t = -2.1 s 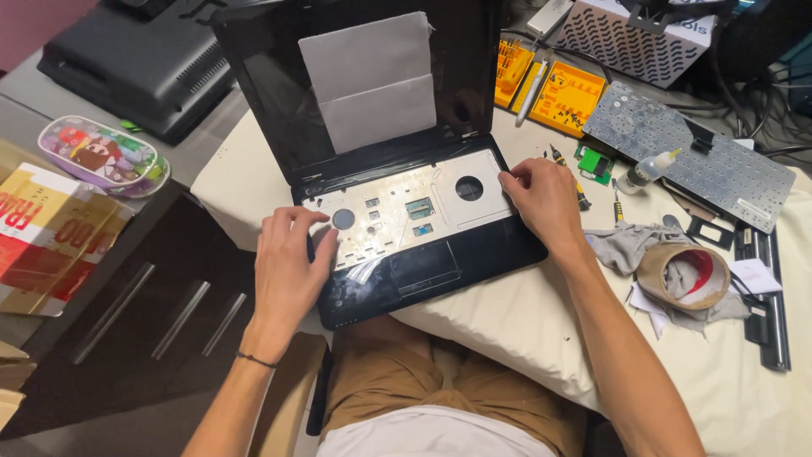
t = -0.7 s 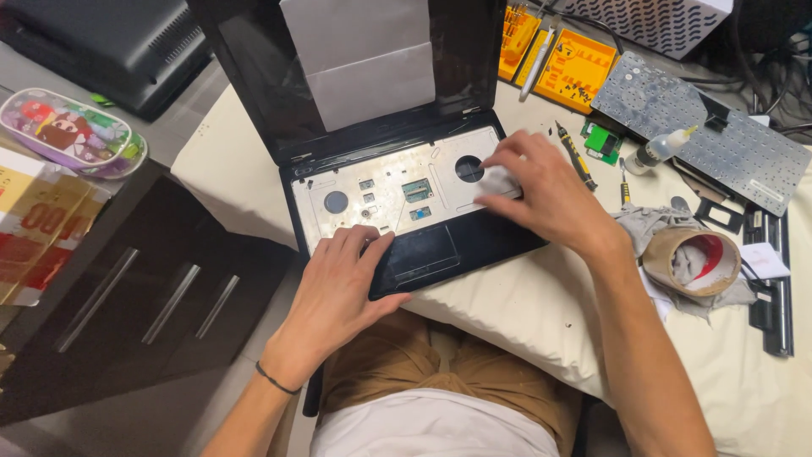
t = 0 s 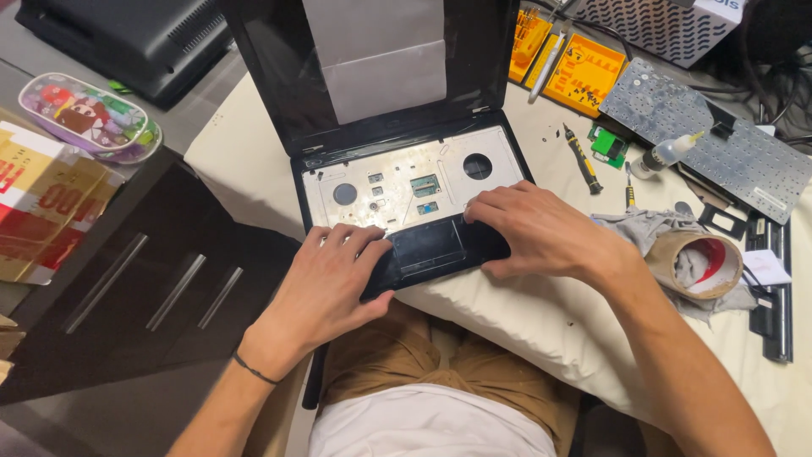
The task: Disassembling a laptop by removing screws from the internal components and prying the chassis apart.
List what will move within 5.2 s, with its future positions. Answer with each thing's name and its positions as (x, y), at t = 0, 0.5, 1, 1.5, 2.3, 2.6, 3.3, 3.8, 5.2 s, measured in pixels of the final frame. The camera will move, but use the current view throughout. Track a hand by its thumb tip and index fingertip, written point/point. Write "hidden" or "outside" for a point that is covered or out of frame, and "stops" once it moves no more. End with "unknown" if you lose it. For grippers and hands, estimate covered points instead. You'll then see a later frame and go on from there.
black laptop with keyboard removed: (396, 146) (397, 147) (395, 146) (396, 147) (396, 143) (396, 143) (400, 144) (401, 143) (415, 135)
roll of brown packing tape: (694, 264) (694, 264) (694, 264) (694, 264) (694, 264) (694, 264) (694, 264) (703, 266) (675, 273)
left hand: (395, 294)/(388, 244) (399, 292)/(386, 249) (398, 293)/(383, 254) (396, 295)/(374, 260) (396, 297)/(372, 253) (396, 297)/(371, 249) (398, 299)/(381, 259) (443, 279)/(452, 241) (512, 239)/(493, 212)
right hand: (489, 270)/(474, 227) (491, 272)/(485, 236) (489, 273)/(488, 237) (486, 267)/(482, 234) (482, 267)/(479, 223) (480, 268)/(479, 222) (533, 255)/(537, 201) (538, 255)/(543, 194) (531, 243)/(544, 183)

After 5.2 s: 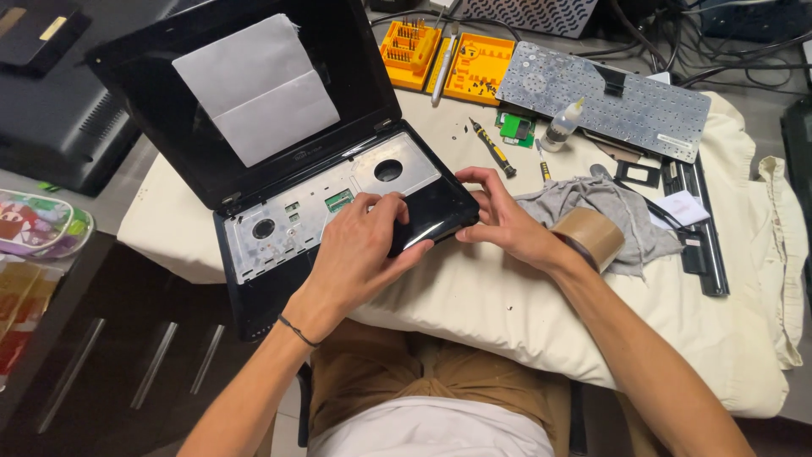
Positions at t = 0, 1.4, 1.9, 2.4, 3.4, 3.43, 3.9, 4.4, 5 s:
black laptop with keyboard removed: (312, 169) (326, 197) (346, 207) (345, 207) (354, 201) (354, 201) (361, 195) (355, 194) (346, 178)
left hand: (424, 244)/(401, 223) (365, 348)/(370, 275) (337, 345)/(343, 289) (333, 305)/(305, 277) (327, 258)/(335, 236) (328, 257)/(335, 236) (332, 234)/(305, 239) (356, 245)/(323, 230) (339, 181)/(332, 179)
right hand: (456, 241)/(457, 181) (468, 206)/(459, 198) (458, 226)/(444, 211) (456, 235)/(439, 223) (461, 232)/(440, 222) (462, 231)/(440, 222) (458, 235)/(439, 224) stops

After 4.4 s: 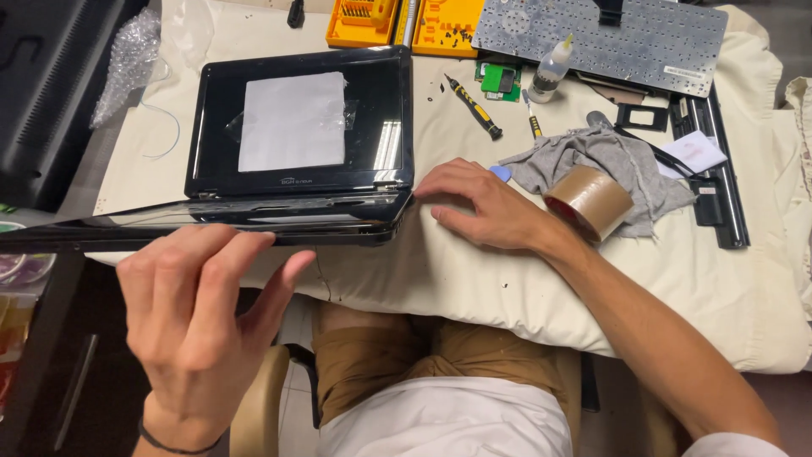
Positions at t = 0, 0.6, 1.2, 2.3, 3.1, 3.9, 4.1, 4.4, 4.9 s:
black laptop with keyboard removed: (292, 188) (275, 171) (276, 149) (276, 157) (283, 174) (280, 146) (278, 141) (284, 147) (293, 173)
left hand: (302, 248)/(259, 237) (266, 177)/(259, 174) (268, 128)/(257, 120) (261, 143)/(251, 156) (263, 201)/(244, 221) (277, 221)/(261, 218) (276, 221)/(264, 221) (270, 240)/(261, 236) (281, 293)/(271, 281)
right hand: (432, 211)/(413, 200) (431, 211)/(414, 198) (432, 213)/(416, 198) (416, 193)/(411, 191) (415, 204)/(409, 199) (435, 184)/(424, 184) (442, 175)/(435, 177) (457, 170)/(450, 172) (452, 175)/(449, 179)

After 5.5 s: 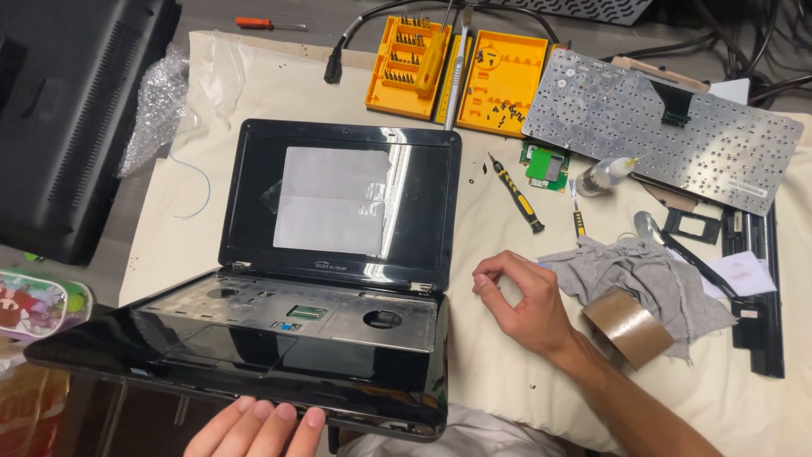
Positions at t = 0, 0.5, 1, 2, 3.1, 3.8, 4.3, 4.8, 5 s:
black laptop with keyboard removed: (324, 277) (320, 279) (316, 283) (235, 318) (250, 343) (285, 303) (339, 256) (311, 281) (311, 282)
left hand: (324, 424)/(317, 414) (202, 405)/(161, 386) (50, 360)/(23, 363) (33, 356)/(29, 349) outside outside outside (313, 375)/(307, 369) (315, 371)/(314, 366)
right hand: (479, 277)/(480, 282) (473, 280)/(473, 285) (476, 319)/(479, 316) (472, 365)/(457, 327) (517, 285)/(505, 274) (476, 102)/(466, 114) (455, 184)/(451, 135) (398, 383)/(393, 361) (356, 389)/(364, 362)

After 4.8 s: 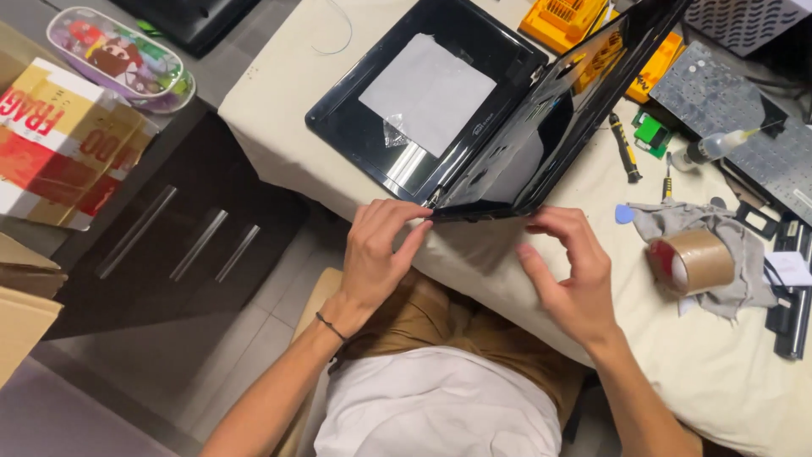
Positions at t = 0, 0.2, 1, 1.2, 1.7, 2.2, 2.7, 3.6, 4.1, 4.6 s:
black laptop with keyboard removed: (485, 121) (482, 122) (485, 116) (487, 117) (488, 119) (493, 113) (505, 106) (486, 101) (468, 115) (478, 141)
left hand: (427, 223)/(428, 212) (430, 219)/(436, 211) (427, 216)/(438, 207) (427, 217)/(437, 208) (428, 217)/(437, 209) (439, 215)/(445, 190) (509, 194)/(536, 152) (490, 186)/(512, 145) (472, 213)/(477, 196) (369, 179)/(369, 181)
right hand: (520, 243)/(530, 217) (468, 244)/(490, 218) (446, 221)/(475, 214) (452, 224)/(482, 216) (445, 220)/(477, 212) (442, 221)/(476, 209) (436, 219)/(473, 207) (439, 217)/(470, 211) (541, 220)/(571, 201) (539, 233)/(583, 208)

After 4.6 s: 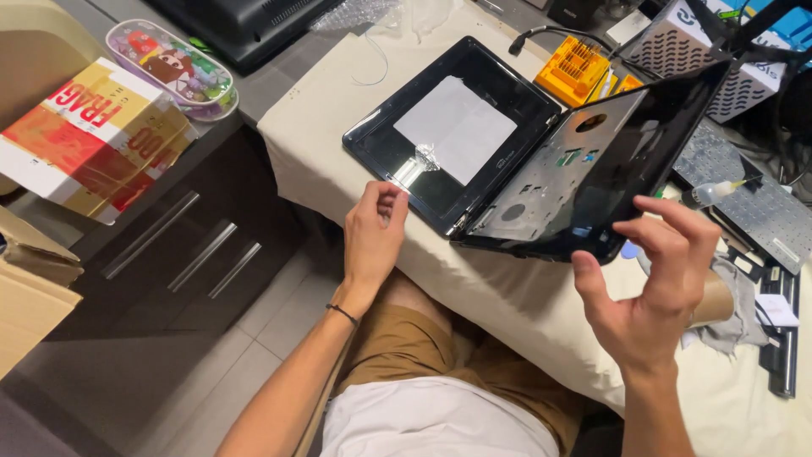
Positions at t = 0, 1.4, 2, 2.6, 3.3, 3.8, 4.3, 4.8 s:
left hand: (405, 195)/(403, 198) (448, 218)/(446, 196) (462, 229)/(457, 206) (460, 228)/(454, 206) (463, 230)/(460, 202) (463, 231)/(460, 206) (462, 231)/(449, 204) (462, 228)/(451, 204)
right hand: (583, 248)/(623, 228) (569, 325)/(600, 301) (538, 310)/(548, 295) (538, 307)/(547, 298) (540, 308)/(545, 297) (555, 304)/(555, 298) (598, 285)/(604, 279) (613, 310)/(643, 290)

